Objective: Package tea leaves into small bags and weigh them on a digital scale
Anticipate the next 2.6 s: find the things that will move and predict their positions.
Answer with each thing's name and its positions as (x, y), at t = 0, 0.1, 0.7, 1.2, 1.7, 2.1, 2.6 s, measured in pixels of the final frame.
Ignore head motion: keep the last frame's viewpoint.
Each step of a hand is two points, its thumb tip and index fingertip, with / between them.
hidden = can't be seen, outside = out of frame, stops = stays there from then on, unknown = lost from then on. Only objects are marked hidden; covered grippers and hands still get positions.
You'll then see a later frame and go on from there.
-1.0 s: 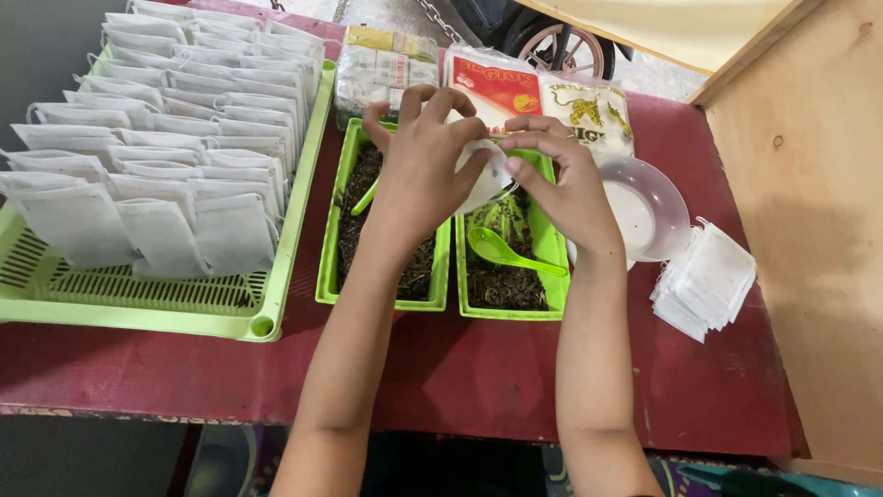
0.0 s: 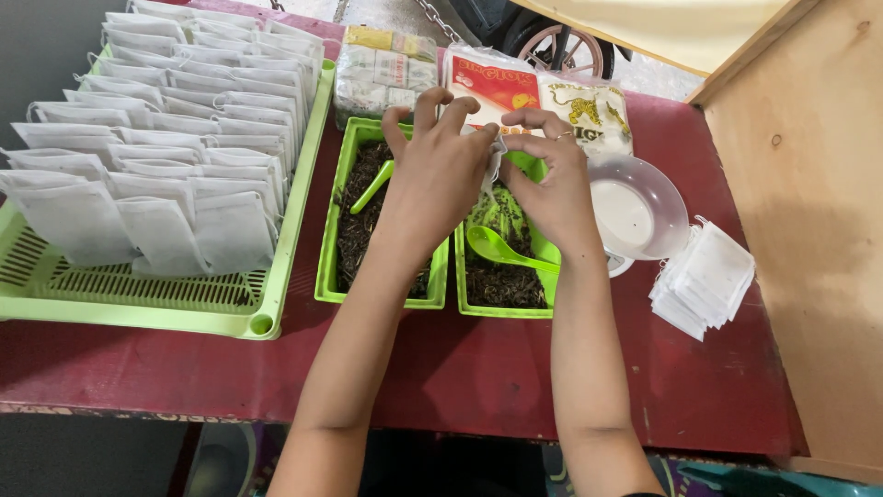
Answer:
small white drawstring tea bag: (491, 166) (494, 163) (498, 161) (506, 175) (510, 178) (502, 183) (506, 172)
left hand: (482, 155)/(485, 146) (487, 153)/(489, 145) (503, 166)/(485, 157) (507, 172)/(496, 147) (487, 164)/(468, 158) (493, 164)/(474, 150) (536, 196)/(509, 131)
right hand: (498, 158)/(493, 145) (498, 154)/(493, 141) (516, 149)/(506, 138) (519, 153)/(505, 147) (530, 155)/(531, 146) (518, 155)/(514, 150) (529, 141)/(534, 141)

